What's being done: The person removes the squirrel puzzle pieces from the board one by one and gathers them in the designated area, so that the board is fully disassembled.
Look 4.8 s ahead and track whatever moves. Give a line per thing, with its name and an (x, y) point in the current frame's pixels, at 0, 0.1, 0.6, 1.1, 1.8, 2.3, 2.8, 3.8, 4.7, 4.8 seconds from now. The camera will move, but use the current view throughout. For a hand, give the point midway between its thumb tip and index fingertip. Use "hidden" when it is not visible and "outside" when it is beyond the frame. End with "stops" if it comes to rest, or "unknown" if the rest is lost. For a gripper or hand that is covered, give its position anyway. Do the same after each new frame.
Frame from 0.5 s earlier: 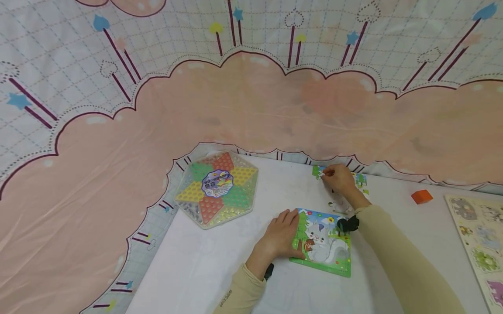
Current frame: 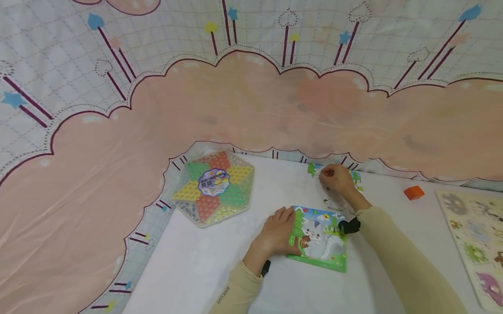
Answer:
puzzle piece with squirrel face: (305, 226) (305, 226) (305, 226) (305, 226) (305, 226) (305, 229) (305, 227) (306, 222) (315, 184) (314, 183)
right hand: (315, 174) (315, 176) (312, 195) (308, 219) (308, 236) (308, 236) (307, 235) (309, 225) (316, 189) (316, 187)

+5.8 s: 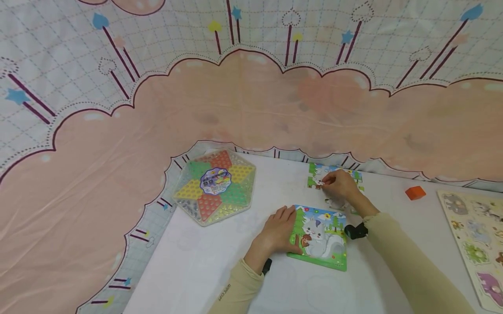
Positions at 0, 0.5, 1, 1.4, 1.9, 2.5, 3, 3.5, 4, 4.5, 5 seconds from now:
puzzle piece with trunk and acorn: (303, 243) (303, 243) (303, 243) (303, 243) (303, 243) (303, 243) (303, 243) (303, 244) (302, 242) (304, 235) (305, 229)
right hand: (317, 185) (317, 184) (318, 184) (317, 188) (310, 214) (304, 239) (301, 245) (298, 237) (301, 236) (308, 228) (312, 224)

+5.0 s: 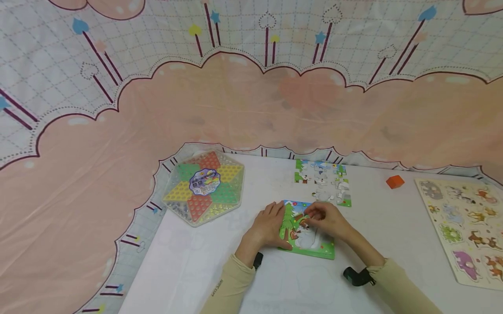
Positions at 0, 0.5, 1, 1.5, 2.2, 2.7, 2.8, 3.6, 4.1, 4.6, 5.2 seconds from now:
puzzle piece with trunk and acorn: (294, 223) (293, 223) (294, 221) (295, 215) (306, 193) stops
right hand: (300, 218) (293, 219) (291, 214) (293, 206) (303, 185) (301, 184) (301, 185) (297, 187) (296, 194) stops

